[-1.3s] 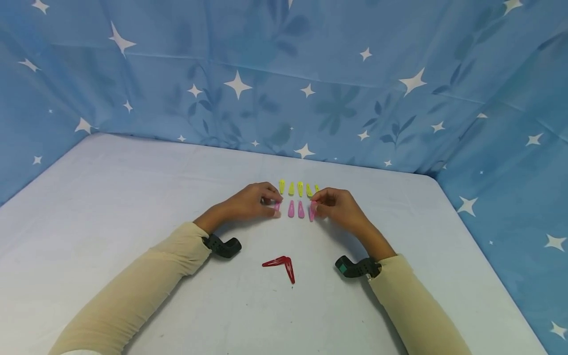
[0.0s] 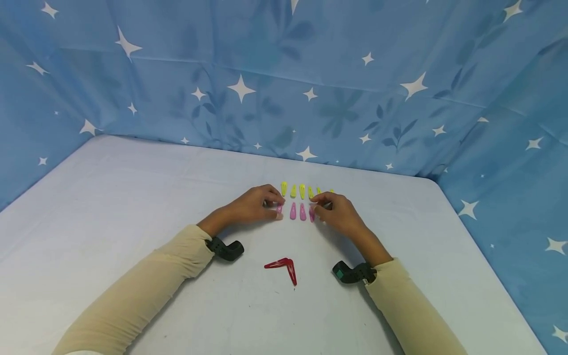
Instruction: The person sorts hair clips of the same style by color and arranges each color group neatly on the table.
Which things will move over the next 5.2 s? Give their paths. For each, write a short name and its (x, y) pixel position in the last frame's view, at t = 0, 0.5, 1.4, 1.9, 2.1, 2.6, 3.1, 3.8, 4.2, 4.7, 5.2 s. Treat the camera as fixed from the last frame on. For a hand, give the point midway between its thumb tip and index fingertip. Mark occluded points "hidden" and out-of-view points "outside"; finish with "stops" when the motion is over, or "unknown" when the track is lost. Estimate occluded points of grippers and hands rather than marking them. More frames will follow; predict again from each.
red hair clip: (275, 264) (275, 264) (275, 264) (275, 264) (275, 264) (280, 263) (282, 257) (278, 252) (274, 246) (275, 236) (276, 233)
red hair clip: (292, 272) (292, 272) (292, 272) (292, 272) (292, 272) (292, 271) (293, 267) (295, 256) (294, 245) (293, 238) (292, 235)
left hand: (287, 210) (288, 209) (300, 222) (290, 249) (288, 257) (285, 264) (285, 261) (286, 255) (283, 247) (285, 234) (286, 231)
right hand: (317, 206) (324, 209) (312, 233) (300, 256) (297, 262) (293, 270) (294, 265) (296, 255) (294, 244) (295, 235) (294, 231)

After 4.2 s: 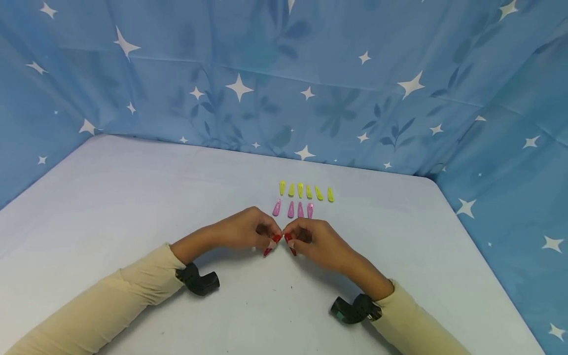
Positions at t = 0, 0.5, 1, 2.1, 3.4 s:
red hair clip: (272, 245) (273, 234) stops
left hand: (280, 246) (282, 233) (283, 230) (282, 237) (280, 234)
right hand: (291, 242) (292, 233) stops

